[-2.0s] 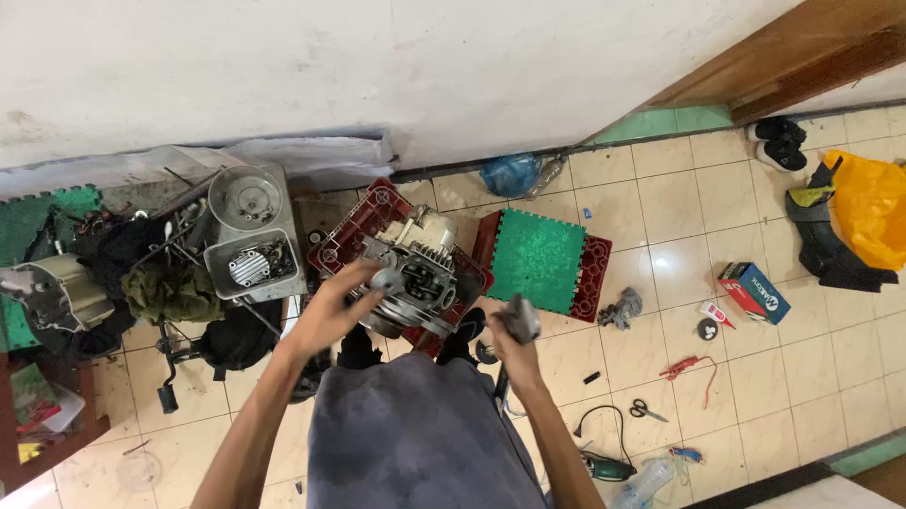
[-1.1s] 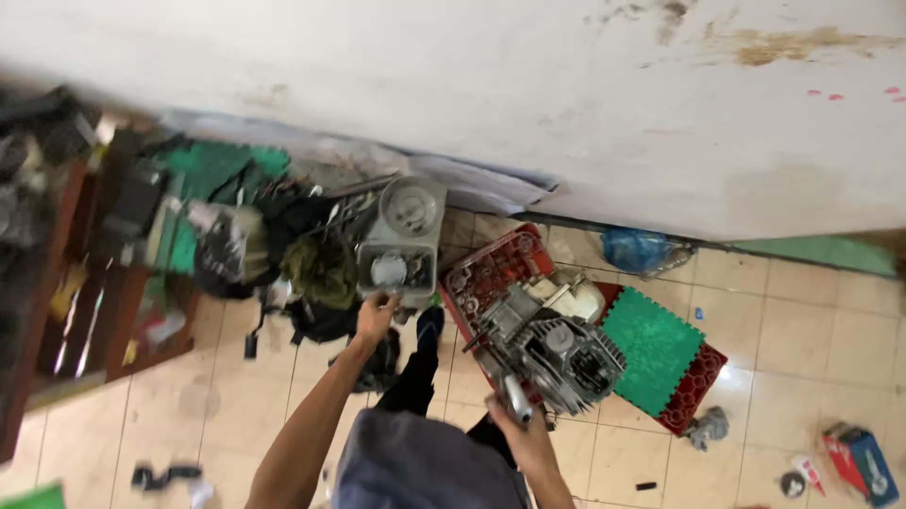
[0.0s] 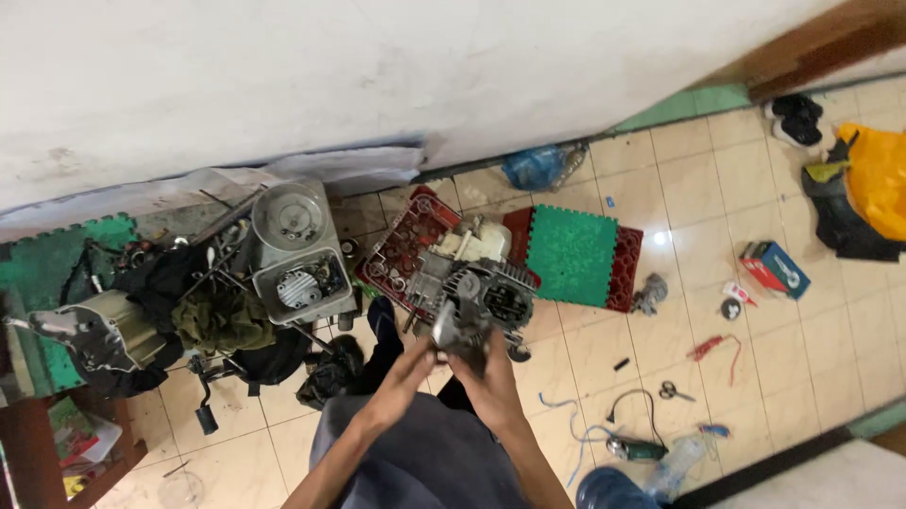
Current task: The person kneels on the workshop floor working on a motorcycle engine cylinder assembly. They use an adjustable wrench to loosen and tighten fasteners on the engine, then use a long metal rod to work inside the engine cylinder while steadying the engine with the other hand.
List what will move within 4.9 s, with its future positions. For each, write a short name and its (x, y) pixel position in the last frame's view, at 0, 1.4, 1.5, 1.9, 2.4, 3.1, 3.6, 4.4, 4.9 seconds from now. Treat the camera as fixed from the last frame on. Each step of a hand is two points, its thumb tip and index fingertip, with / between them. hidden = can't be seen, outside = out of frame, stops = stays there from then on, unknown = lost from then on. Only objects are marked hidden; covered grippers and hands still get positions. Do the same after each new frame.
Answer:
large silver adjustable wrench: (453, 331) (421, 312) (403, 294) (416, 261) (420, 261) (431, 252) (415, 268) (438, 255) (460, 294)
left hand: (432, 357)/(437, 333) (455, 304)/(446, 264) (462, 299)/(457, 250) (462, 299)/(471, 250) (463, 296)/(479, 250) (459, 295)/(482, 254) (469, 299)/(481, 256) (448, 264)/(443, 226) (475, 305)/(472, 280)
right hand: (452, 355)/(474, 320) (475, 326)/(530, 272) (475, 327)/(530, 273) (473, 327)/(529, 272) (473, 326)/(525, 273) (472, 326)/(525, 273) (472, 324)/(526, 273) (473, 362)/(483, 349) (454, 336)/(453, 331)

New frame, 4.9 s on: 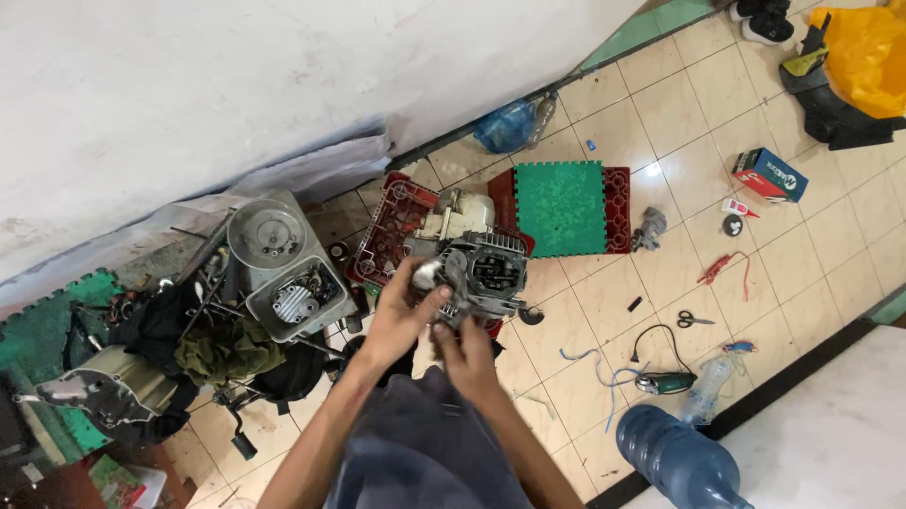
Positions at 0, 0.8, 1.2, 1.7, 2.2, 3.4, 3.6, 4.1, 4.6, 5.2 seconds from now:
large silver adjustable wrench: (435, 284) (625, 217) (600, 209) (598, 229) (599, 208) (593, 251) stops
left hand: (448, 294)/(441, 268) (485, 291)/(436, 263) (498, 288)/(448, 251) (482, 293)/(452, 252) (481, 275)/(460, 256) (467, 265)/(458, 237) (467, 275)/(463, 232) (477, 279)/(468, 234) (515, 294)/(472, 217) (480, 279)/(472, 229)
right hand: (439, 327)/(438, 322) (527, 276)/(518, 217) (517, 268)/(506, 212) (500, 273)/(498, 215) (510, 272)/(501, 215) (508, 277)/(495, 230) (511, 269)/(497, 227) (534, 266)/(495, 236) (546, 268)/(488, 253) (543, 270)/(487, 256)

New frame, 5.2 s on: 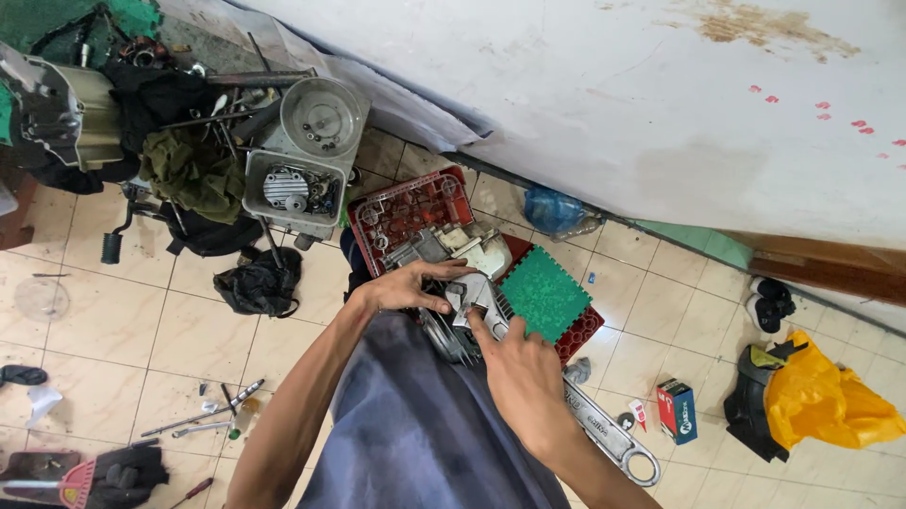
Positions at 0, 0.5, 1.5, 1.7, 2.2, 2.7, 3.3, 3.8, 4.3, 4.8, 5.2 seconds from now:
large silver adjustable wrench: (558, 382) (552, 381) (523, 364) (524, 366) (540, 378) (546, 382) (546, 385) (549, 387) (547, 384) (541, 383) (535, 372)
left hand: (449, 316)/(476, 274) (448, 313)/(476, 275) (444, 317)/(475, 270) (455, 343)/(482, 303) (540, 396)/(555, 375) (551, 399)/(565, 379) (566, 398)/(562, 382) (560, 407)/(562, 387) (560, 399)/(552, 383) (540, 377)/(569, 352) (449, 281)/(466, 274)
right hand: (507, 356)/(476, 307) (502, 353)/(472, 309) (532, 414)/(526, 361) (532, 416)/(529, 361) (564, 333)/(563, 318) (493, 322)/(479, 309) (494, 330)/(471, 310) (497, 330)/(481, 311) (578, 311)/(562, 310) (563, 445)/(569, 394) (565, 437)/(571, 390)

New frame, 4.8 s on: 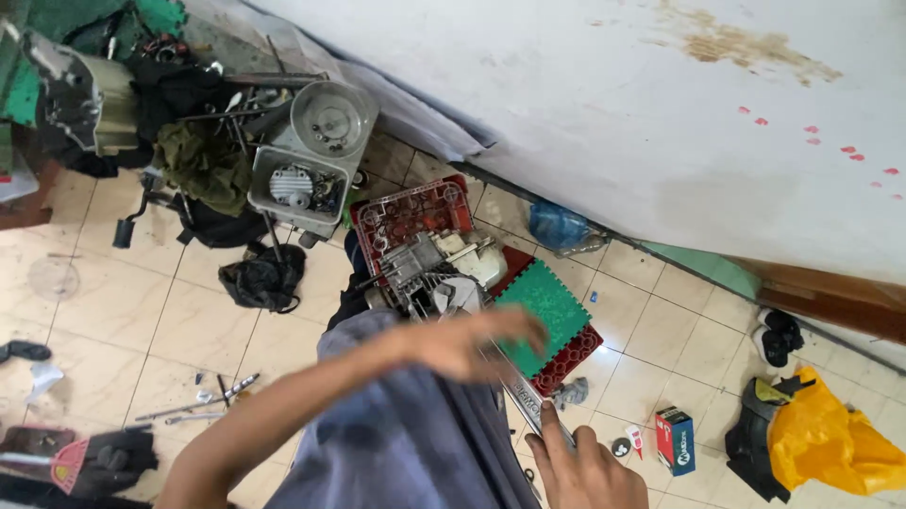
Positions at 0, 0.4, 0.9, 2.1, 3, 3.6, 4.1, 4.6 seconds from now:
large silver adjustable wrench: (517, 386) (510, 374) (516, 359) (535, 248) (469, 225) (433, 231) (391, 243) (356, 282)
left hand: (511, 377)/(541, 354) (434, 281)/(452, 276) (429, 310)/(448, 274) (437, 301)/(448, 256) (419, 284)/(422, 250) (359, 252)/(368, 245) (268, 217)/(277, 213) (304, 200)/(313, 198)
right hand: (535, 449)/(544, 398) (536, 440)/(544, 393) (546, 424)/(553, 371) (601, 208)/(609, 205) (474, 156)/(482, 163) (405, 170)/(425, 166) (344, 200)/(354, 194) (270, 283)/(283, 277)

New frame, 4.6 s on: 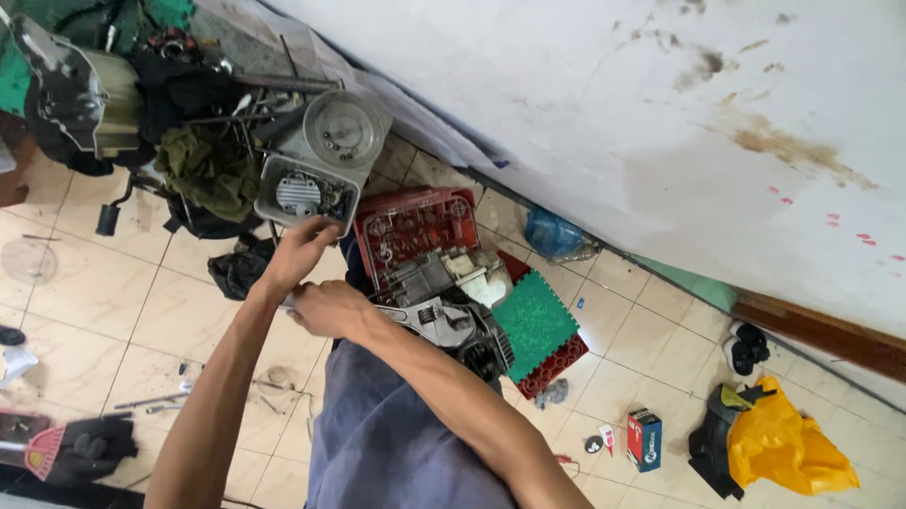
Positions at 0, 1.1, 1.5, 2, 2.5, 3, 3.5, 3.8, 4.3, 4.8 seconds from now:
large silver adjustable wrench: (379, 312) (427, 449) (494, 477) (567, 422) (552, 308) (508, 254) (484, 244) (508, 264) (498, 252) (498, 264)
round metal valve cap: (459, 317) (461, 326) (458, 344) (462, 348) (457, 319) (458, 313) (459, 316) (462, 318) (463, 318) (453, 329)
left hand: (332, 228)/(340, 223) (444, 346)/(453, 298) (453, 358)/(459, 314) (458, 354)/(464, 308) (435, 320)/(453, 294) (438, 309)/(445, 290) (432, 311)/(439, 290) (439, 308)/(444, 289) stops
right hand: (294, 313)/(305, 304) outside outside (647, 461)/(641, 440) (654, 278)/(655, 279) (549, 179)/(545, 188) (503, 164)/(506, 172) (548, 192)/(543, 200) (521, 180)/(513, 186) (540, 192)/(533, 193)

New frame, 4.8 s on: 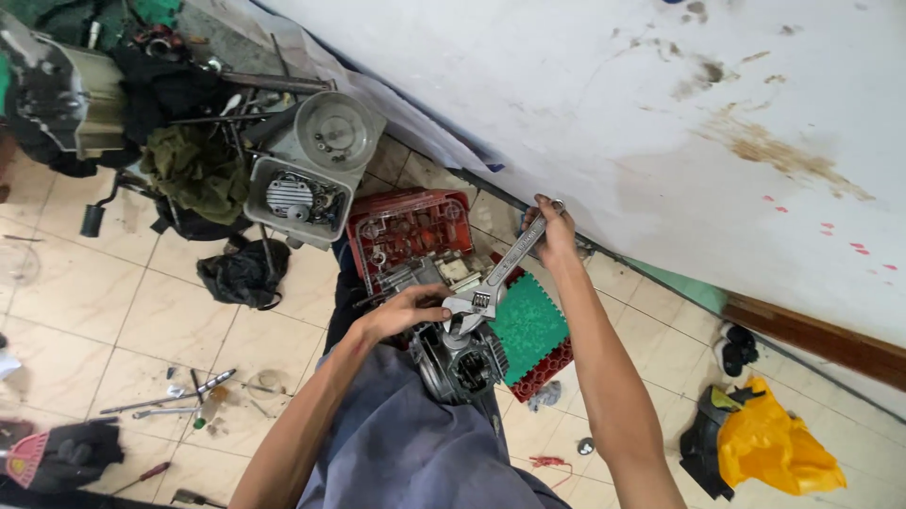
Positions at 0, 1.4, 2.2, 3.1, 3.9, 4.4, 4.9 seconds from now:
large silver adjustable wrench: (503, 267) (512, 262) (502, 258) (498, 260) (438, 258) (374, 282) (353, 311)
left hand: (448, 315)/(457, 298) (449, 322)/(459, 298) (448, 314)/(457, 294) (447, 316)/(452, 292) (441, 335)/(435, 300) (285, 249)/(287, 248) (458, 337)/(465, 319)
right hand: (545, 196)/(537, 196) (558, 190)/(551, 179) (539, 185)/(531, 176) (533, 190)/(526, 183) (412, 203)/(427, 194) (325, 260)/(331, 237) (293, 313)/(297, 293)

